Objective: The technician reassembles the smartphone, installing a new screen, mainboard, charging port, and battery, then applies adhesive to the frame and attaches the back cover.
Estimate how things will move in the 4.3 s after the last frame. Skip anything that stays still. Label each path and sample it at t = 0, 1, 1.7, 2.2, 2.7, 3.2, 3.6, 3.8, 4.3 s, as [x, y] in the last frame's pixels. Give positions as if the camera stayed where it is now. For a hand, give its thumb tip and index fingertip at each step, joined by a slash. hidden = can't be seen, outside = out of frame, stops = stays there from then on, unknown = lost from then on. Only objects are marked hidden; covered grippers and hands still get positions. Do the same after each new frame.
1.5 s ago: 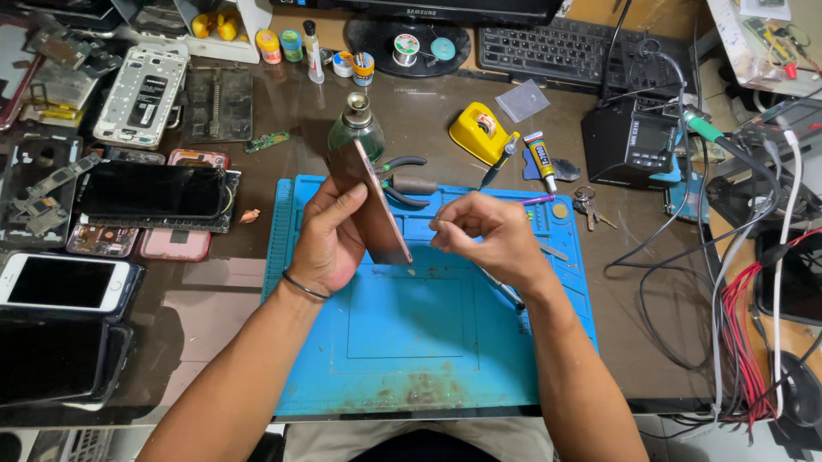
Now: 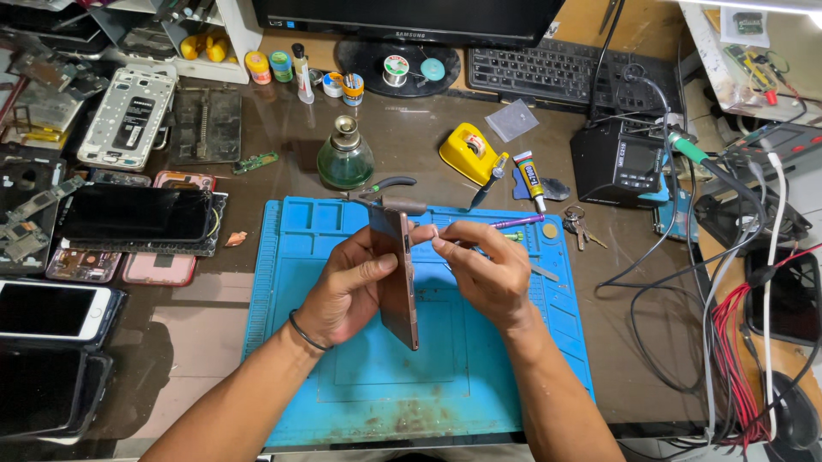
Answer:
rose-gold smartphone: [396, 276] [398, 285] [399, 281] [402, 277] [400, 274] [400, 272] [390, 260] stops
left hand: [397, 256]/[410, 226] [404, 265]/[411, 248] [404, 260]/[405, 246] [407, 258]/[407, 243] [404, 256]/[401, 244] [405, 253]/[399, 239] [399, 242]/[392, 221] [394, 245]/[394, 232] [395, 242]/[390, 230]
right hand: [445, 237]/[432, 244] [440, 238]/[429, 246] [442, 241]/[441, 240] [433, 249]/[435, 243] [427, 250]/[423, 244] [428, 248]/[416, 239] [427, 264]/[407, 228] [432, 279]/[410, 230] [438, 275]/[415, 235]

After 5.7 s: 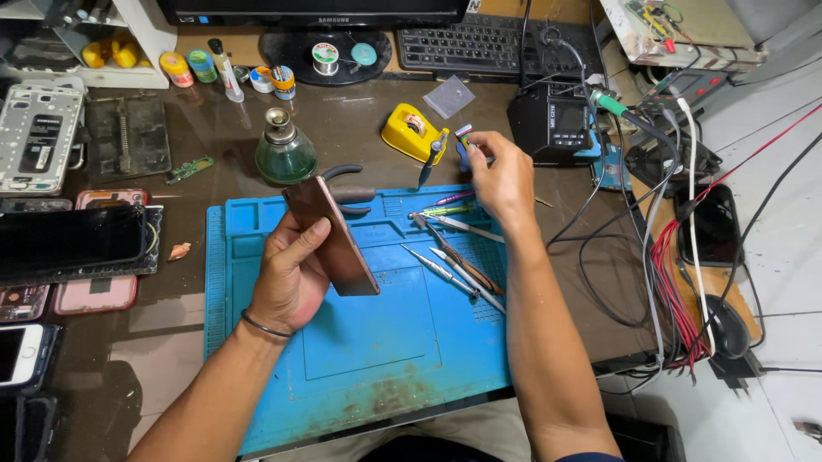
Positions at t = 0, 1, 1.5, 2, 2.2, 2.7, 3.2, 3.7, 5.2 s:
rose-gold smartphone: [333, 236] [338, 244] [338, 243] [339, 244] [342, 243] [342, 245] [343, 245] [344, 245] [348, 251]
piece of clear tape: hidden hidden hidden [462, 132] [462, 131] hidden hidden hidden [371, 233]
left hand: [324, 217]/[322, 207] [334, 225]/[329, 218] [332, 225]/[328, 220] [335, 223]/[332, 216] [335, 224]/[331, 216] [337, 226]/[333, 221] [338, 226]/[334, 220] [336, 225]/[335, 219] [365, 235]/[348, 224]
right hand: [474, 146]/[469, 138] [445, 132]/[444, 140] [452, 137]/[451, 136] [455, 145]/[452, 145] [456, 141]/[451, 143] [456, 139]/[453, 149] [462, 132]/[456, 140] [461, 144]/[456, 149] [386, 228]/[382, 233]

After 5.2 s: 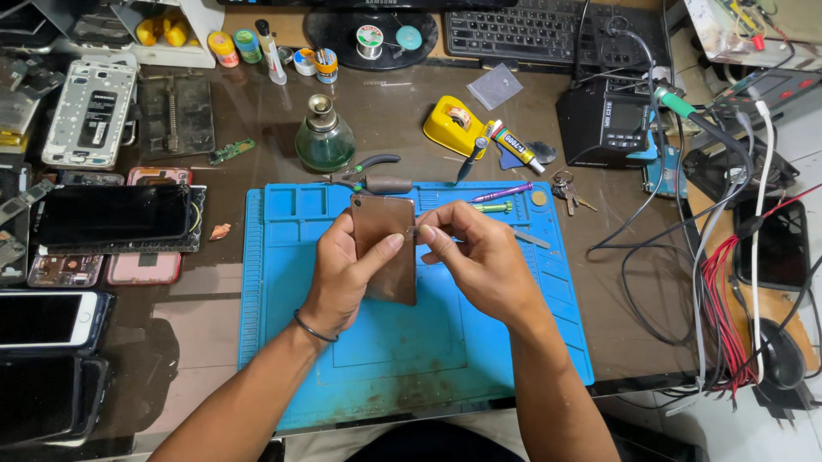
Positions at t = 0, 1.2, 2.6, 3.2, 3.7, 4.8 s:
rose-gold smartphone: [385, 249] [378, 254] [393, 289] [389, 253] [381, 224] [420, 239]
left hand: [403, 234]/[387, 220] [401, 231]/[382, 228] [396, 249]/[402, 255] [385, 217]/[385, 230] [359, 200]/[366, 200] [412, 262]/[402, 216]
right hand: [426, 229]/[421, 233] [417, 238]/[416, 246] [382, 253]/[410, 261] [400, 220]/[409, 219] [412, 244]/[405, 235] [453, 248]/[431, 223]

